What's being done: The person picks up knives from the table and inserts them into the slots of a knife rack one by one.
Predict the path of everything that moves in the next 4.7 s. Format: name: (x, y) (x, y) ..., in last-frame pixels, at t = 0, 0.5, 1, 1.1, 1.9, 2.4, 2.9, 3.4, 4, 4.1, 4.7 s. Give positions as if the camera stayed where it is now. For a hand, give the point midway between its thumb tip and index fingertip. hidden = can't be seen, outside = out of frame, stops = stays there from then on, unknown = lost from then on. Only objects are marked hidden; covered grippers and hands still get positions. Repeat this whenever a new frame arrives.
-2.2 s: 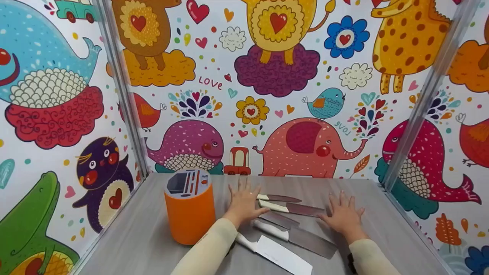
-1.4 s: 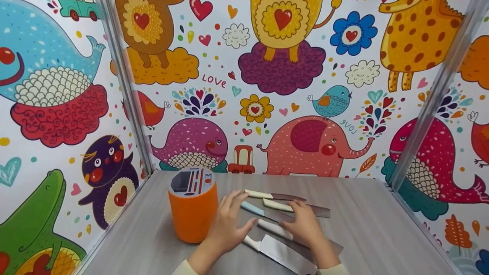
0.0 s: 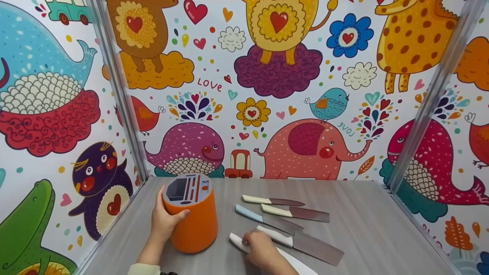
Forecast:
white cleaver with white blade: (278, 255) (279, 256) (270, 248) (261, 236) (263, 224) (255, 227) (246, 232) (242, 235) (232, 231) (230, 230) (216, 224)
left hand: (177, 198) (183, 200) (184, 201) (184, 201) (169, 200) (218, 215) (243, 222) (241, 223) (231, 216) (229, 215) (214, 208)
right hand: (247, 253) (250, 254) (249, 241) (251, 232) (260, 212) (251, 214) (242, 218) (237, 221) (238, 219) (240, 214) (229, 218)

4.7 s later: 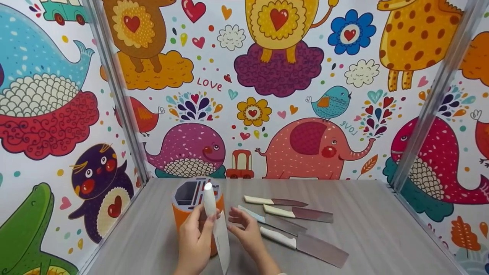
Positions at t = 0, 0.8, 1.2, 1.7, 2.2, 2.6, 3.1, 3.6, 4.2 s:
white cleaver with white blade: (217, 227) (203, 218) (197, 192) (183, 167) (185, 165) (191, 165) (197, 170) (203, 175) (205, 173)
left hand: (214, 211) (192, 204) (180, 179) (169, 158) (175, 158) (182, 155) (194, 162) (203, 175) (206, 176)
right hand: (230, 219) (219, 224) (217, 222) stops

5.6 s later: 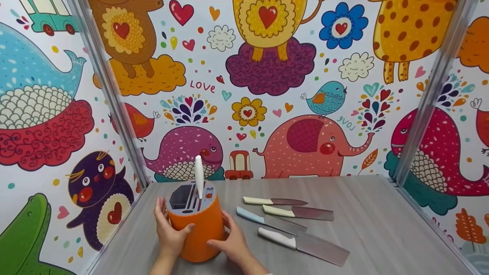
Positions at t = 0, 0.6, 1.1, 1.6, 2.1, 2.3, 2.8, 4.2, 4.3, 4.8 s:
large steel cleaver with white handle: (306, 244) (306, 244) (306, 244) (306, 244) (307, 245) (309, 245) (307, 241) (276, 225) (272, 226) (261, 230)
left hand: (177, 210) (183, 213) (184, 213) (185, 215) (185, 215) (185, 214) (184, 214) (184, 213) (178, 209) (166, 207)
right hand: (213, 225) (215, 226) (220, 229) (244, 222) (268, 234) (273, 241) (273, 234) (272, 200) (269, 201) (257, 205)

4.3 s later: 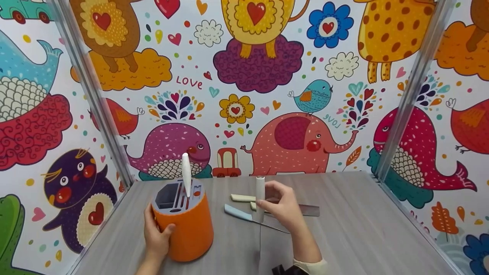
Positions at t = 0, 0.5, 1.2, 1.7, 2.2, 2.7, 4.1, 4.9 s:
large steel cleaver with white handle: (260, 223) (250, 227) (236, 233) (224, 240) (219, 241) (219, 241) (204, 234) (180, 208)
left hand: (164, 208) (151, 206) (191, 216) (215, 225) (220, 228) (219, 227) (201, 217) (171, 193)
right hand: (257, 198) (245, 202) (230, 211) (217, 220) (213, 223) (212, 223) (214, 228) (203, 227)

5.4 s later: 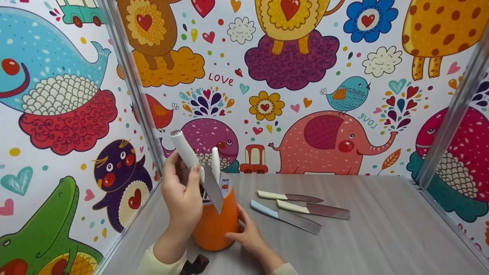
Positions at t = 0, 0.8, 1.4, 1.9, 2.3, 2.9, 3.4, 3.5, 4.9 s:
large steel cleaver with white handle: (202, 174) (199, 160) (200, 159) (201, 160) (203, 162) (208, 167) (210, 174) (211, 175) (215, 178)
left hand: (191, 160) (189, 144) (190, 144) (190, 144) (194, 146) (205, 160) (209, 171) (209, 172) (193, 196)

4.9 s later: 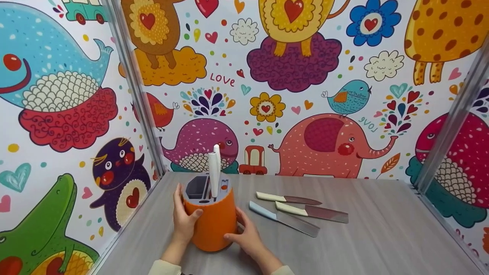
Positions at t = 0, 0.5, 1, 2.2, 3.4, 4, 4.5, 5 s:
knife with light blue handle: (284, 219) (284, 219) (285, 218) (289, 226) (277, 210) (270, 207) (260, 209) (247, 213)
left hand: (192, 196) (200, 205) (200, 206) (200, 205) (201, 205) (201, 205) (190, 197) (189, 197)
right hand: (229, 222) (231, 222) (257, 214) (268, 224) (266, 208) (266, 198) (257, 199) (244, 204)

